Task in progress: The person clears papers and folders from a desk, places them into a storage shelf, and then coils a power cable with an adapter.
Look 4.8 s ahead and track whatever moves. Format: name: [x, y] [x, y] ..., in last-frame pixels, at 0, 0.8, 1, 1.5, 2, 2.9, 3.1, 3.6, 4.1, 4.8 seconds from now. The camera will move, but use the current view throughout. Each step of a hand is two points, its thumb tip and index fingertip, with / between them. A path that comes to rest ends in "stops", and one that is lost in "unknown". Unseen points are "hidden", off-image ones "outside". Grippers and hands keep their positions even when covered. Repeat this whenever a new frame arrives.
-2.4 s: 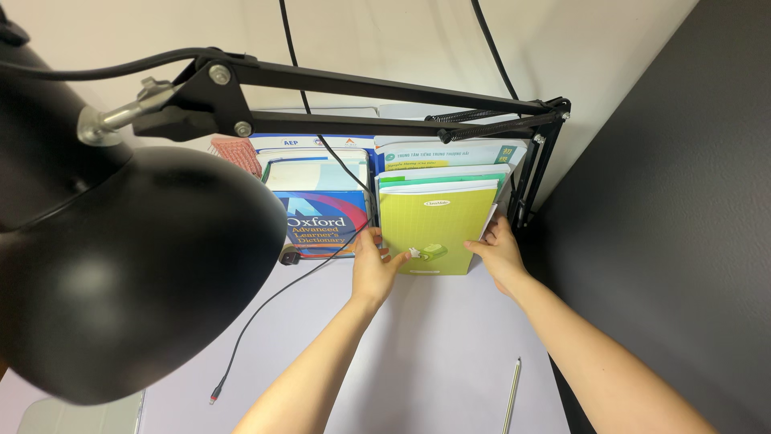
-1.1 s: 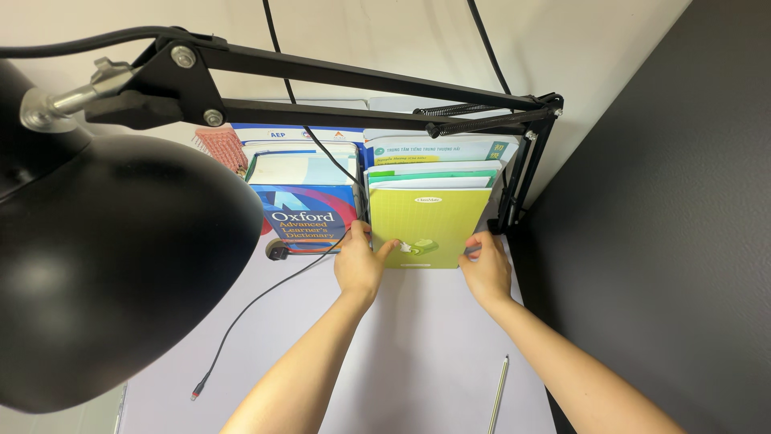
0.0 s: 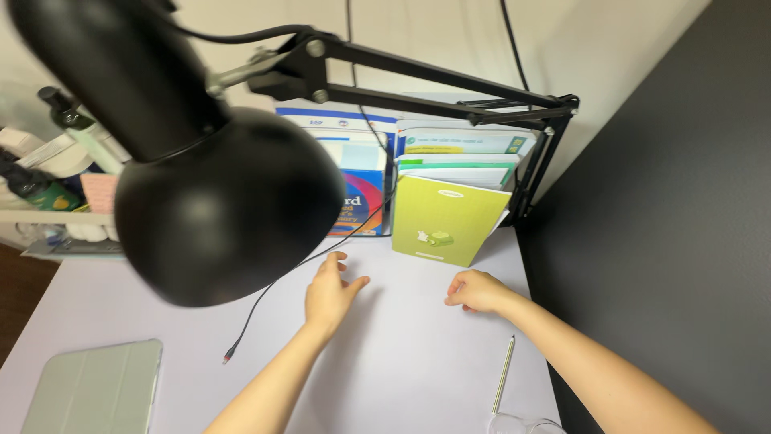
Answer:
black charging cable with white adapter: [383, 203] [383, 203] [383, 203] [383, 203] [383, 203] [383, 203] [383, 203] [312, 256] [333, 366] [423, 304]
left hand: [367, 281]/[343, 260] [257, 305]/[245, 263] [259, 304]/[254, 259] [256, 295]/[264, 256] [258, 290]/[264, 256] [258, 283]/[266, 252] [265, 290]/[268, 262] [274, 316]/[274, 308] [283, 356]/[280, 352] [249, 330]/[246, 303]
right hand: [447, 304]/[454, 299] [288, 282]/[298, 275] [288, 265]/[292, 249] [302, 239]/[308, 225] [316, 235]/[322, 232] [317, 234]/[317, 228] [313, 237]/[312, 231] [330, 300]/[328, 279] [408, 327]/[407, 280] [461, 262]/[455, 226]

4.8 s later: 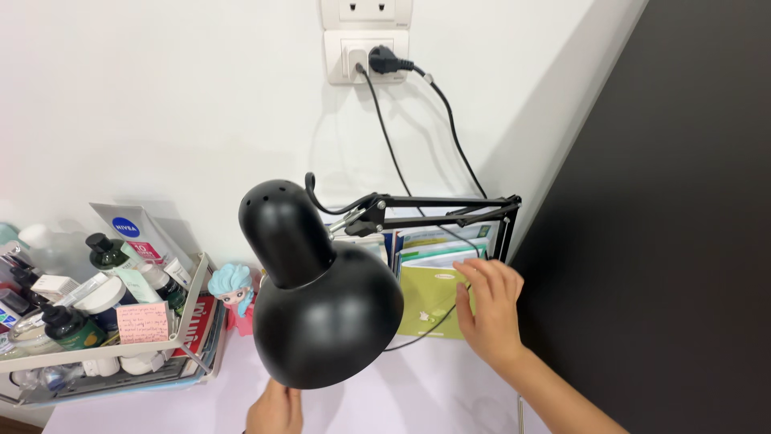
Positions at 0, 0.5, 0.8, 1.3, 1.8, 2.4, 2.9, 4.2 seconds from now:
black charging cable with white adapter: [448, 313] [434, 280] [423, 289] [392, 280] [390, 276] [396, 274] [389, 276] outside
left hand: [294, 382]/[287, 359] [231, 355]/[224, 346] [240, 328]/[239, 317] [250, 253]/[255, 249] [266, 228]/[268, 227] [253, 238]/[260, 234] [238, 233]/[246, 231] [148, 368]/[157, 359]
right hand: [462, 285]/[458, 264] [431, 139]/[433, 124] [375, 99]/[402, 62] [353, 72]/[381, 34] [350, 108]/[364, 94] [362, 115]/[372, 101] [360, 116]/[366, 99] [1, 317]/[31, 274]

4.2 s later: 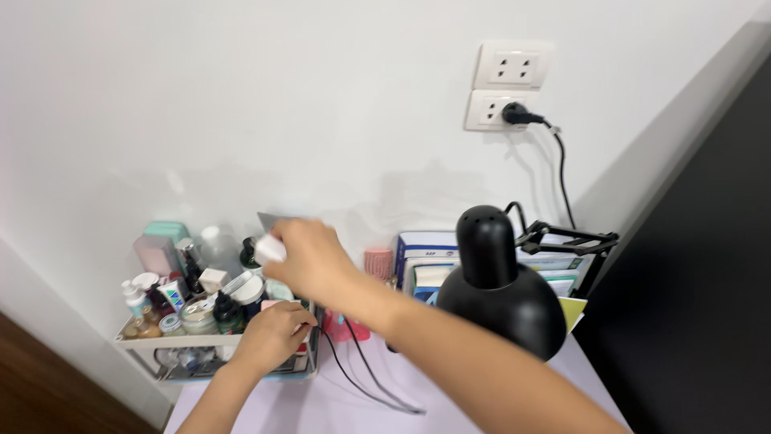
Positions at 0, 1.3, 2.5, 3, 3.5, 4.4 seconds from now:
black charging cable with white adapter: [392, 398] [433, 393] outside outside outside outside
left hand: [306, 329]/[310, 324] outside outside [382, 430]/outside [379, 372]/[375, 348] [388, 414]/[386, 429]
right hand: [270, 268]/[280, 243] [505, 423]/[509, 416] outside outside outside [398, 417]/[406, 425]

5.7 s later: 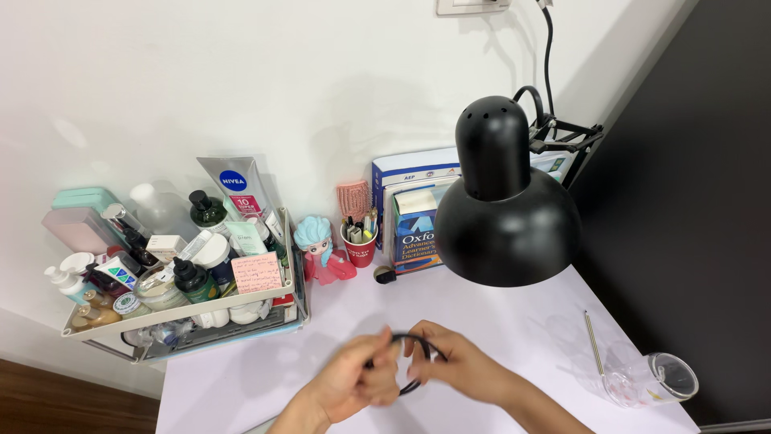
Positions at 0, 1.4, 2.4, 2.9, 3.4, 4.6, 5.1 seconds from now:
black charging cable with white adapter: [407, 359] [359, 321] [397, 368] [393, 395] [394, 405] [407, 400] [403, 397]
left hand: [383, 324]/[374, 362] [381, 333]/[376, 320] [392, 359]/[392, 358] [395, 383]/[390, 383] [403, 390]/[404, 377] [369, 359]/[382, 360] [376, 367]/[389, 359]
right hand: [411, 373]/[408, 364] [399, 382]/[390, 342] [400, 324]/[398, 316] [401, 395]/[388, 319] [404, 401]/[390, 375] [409, 404]/[430, 402] [418, 377]/[428, 371]

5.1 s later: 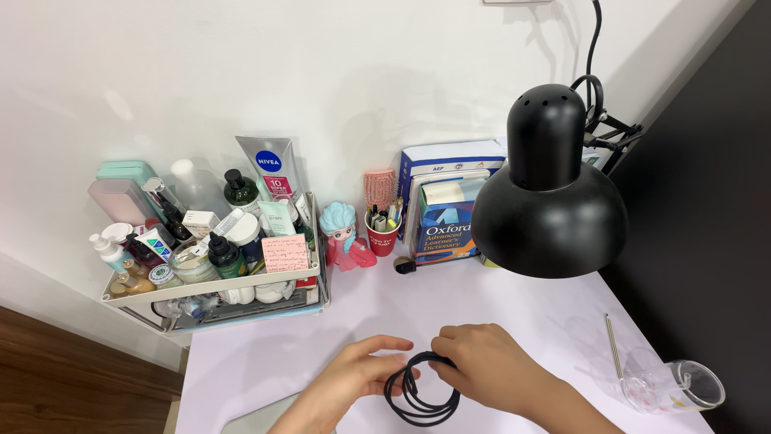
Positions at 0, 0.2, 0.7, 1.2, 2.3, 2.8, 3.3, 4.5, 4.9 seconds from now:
black charging cable with white adapter: [422, 388] [418, 383] [411, 370] [407, 367] [399, 337] [403, 348] [406, 360] [416, 343] [408, 343]
left hand: [396, 357]/[408, 350] [408, 379]/[405, 342] [416, 367]/[410, 352] [363, 332]/[373, 331] [386, 338]/[385, 308] [406, 345]/[371, 291] [397, 345]/[396, 316] [407, 359]/[396, 311] [418, 349]/[400, 330]
right hand: [438, 369]/[448, 364] [430, 365]/[442, 360] [427, 358]/[448, 359] [426, 355]/[434, 350] [419, 341]/[433, 349] [418, 333]/[421, 361] [414, 359]/[422, 372] [427, 330]/[424, 324] [417, 332]/[412, 332]

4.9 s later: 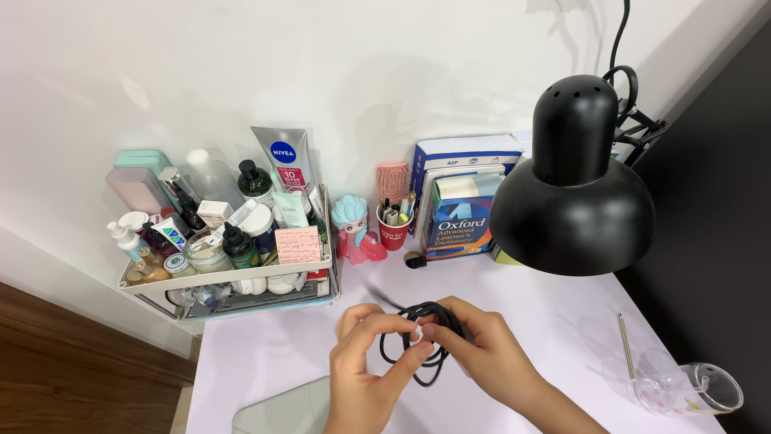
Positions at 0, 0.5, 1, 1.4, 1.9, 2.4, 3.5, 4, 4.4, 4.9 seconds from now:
black charging cable with white adapter: [419, 340] [407, 332] [406, 351] [410, 354] [425, 342] [422, 342] [422, 336] [397, 324] [394, 340] [400, 343]
left hand: [429, 347]/[411, 327] [379, 325]/[320, 340] [390, 324]/[410, 308] [399, 331]/[409, 291] [404, 344]/[416, 289] [413, 379]/[423, 291] [416, 350]/[427, 281] [388, 319]/[384, 269] [370, 330]/[394, 287] [397, 348]/[409, 292]
right hand: [428, 329]/[422, 329] [420, 334]/[411, 330] [452, 380]/[417, 338] [438, 357]/[422, 327] [440, 320]/[420, 314] [440, 320]/[419, 322] [446, 311]/[421, 329] [422, 362]/[411, 321] [445, 363]/[421, 326] [425, 354]/[415, 353]

